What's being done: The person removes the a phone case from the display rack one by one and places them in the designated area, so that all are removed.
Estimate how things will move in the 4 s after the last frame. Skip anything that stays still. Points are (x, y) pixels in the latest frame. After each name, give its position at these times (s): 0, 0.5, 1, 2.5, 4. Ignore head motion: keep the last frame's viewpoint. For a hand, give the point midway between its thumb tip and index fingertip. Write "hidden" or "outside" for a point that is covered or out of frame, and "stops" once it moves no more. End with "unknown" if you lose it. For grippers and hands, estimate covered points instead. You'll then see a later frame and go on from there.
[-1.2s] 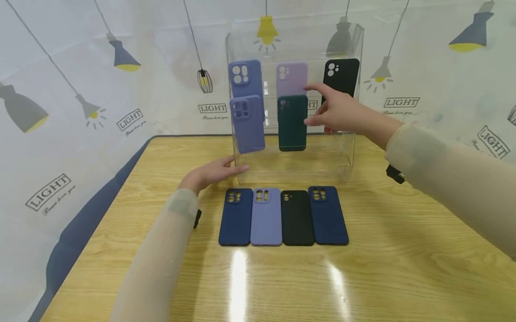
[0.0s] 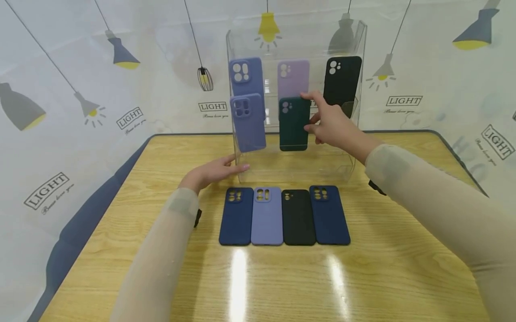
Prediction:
dark green phone case: (294, 123) (294, 123) (298, 109) (348, 192) (361, 216)
right hand: (301, 113) (301, 113) (307, 98) (350, 172) (360, 196)

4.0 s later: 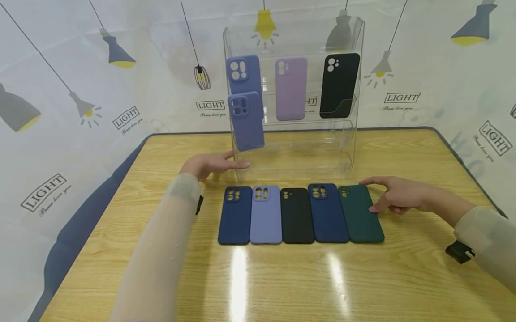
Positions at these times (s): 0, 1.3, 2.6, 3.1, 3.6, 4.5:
right hand: (359, 194) (337, 139) (254, 107) (253, 113) (255, 113) (255, 104)

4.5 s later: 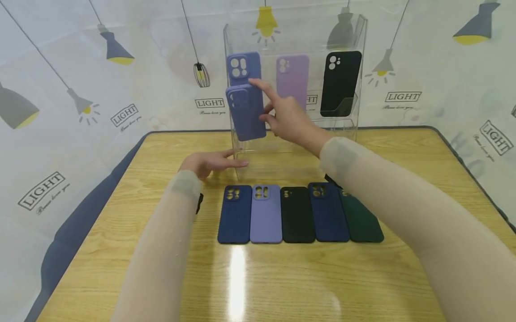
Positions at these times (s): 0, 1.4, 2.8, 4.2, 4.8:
periwinkle phone case: (246, 112) (335, 94) (398, 185) (394, 208) (393, 210)
right hand: (256, 102) (344, 85) (396, 165) (390, 187) (389, 189)

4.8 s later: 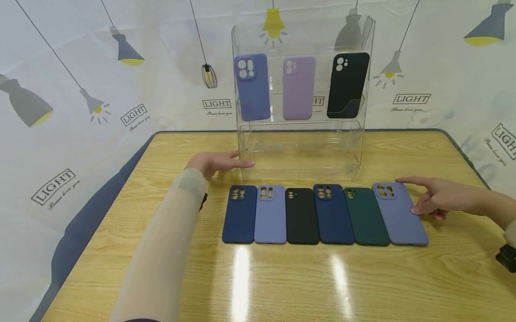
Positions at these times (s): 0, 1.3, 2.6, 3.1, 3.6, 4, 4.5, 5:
black phone case: (347, 85) (347, 85) (347, 85) (349, 86) (344, 87) (335, 87) (332, 89) (332, 70)
right hand: (396, 192) (390, 172) (362, 67) (357, 71) (351, 73) (338, 75) (340, 74) (343, 58)

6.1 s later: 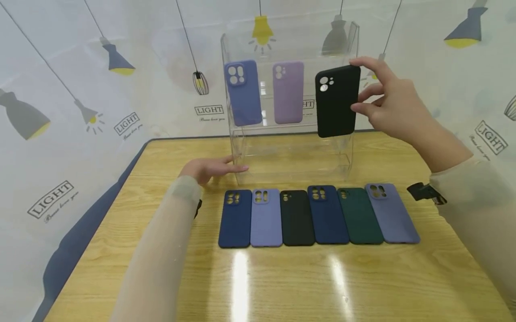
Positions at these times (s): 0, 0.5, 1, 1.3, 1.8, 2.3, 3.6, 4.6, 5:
black phone case: (337, 101) (383, 137) (424, 185) (429, 202) (430, 212) (430, 216) (425, 228) stops
right hand: (349, 90) (389, 119) (420, 165) (424, 182) (423, 192) (422, 195) (350, 155) (335, 155) (335, 156)

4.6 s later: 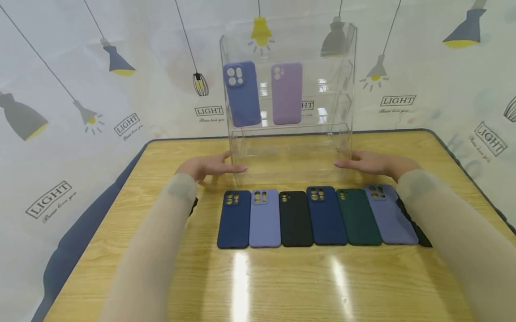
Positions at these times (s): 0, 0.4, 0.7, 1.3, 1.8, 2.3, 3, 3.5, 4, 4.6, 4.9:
periwinkle phone case: (242, 94) (242, 94) (242, 95) (244, 96) (244, 97) (241, 95) (186, 85) (184, 182) (197, 221) (201, 223) (204, 220)
left hand: (241, 155) (230, 85) (235, 81) (235, 84) (235, 87) (229, 87) (168, 84) (178, 163) (195, 200) (201, 201) (202, 198)

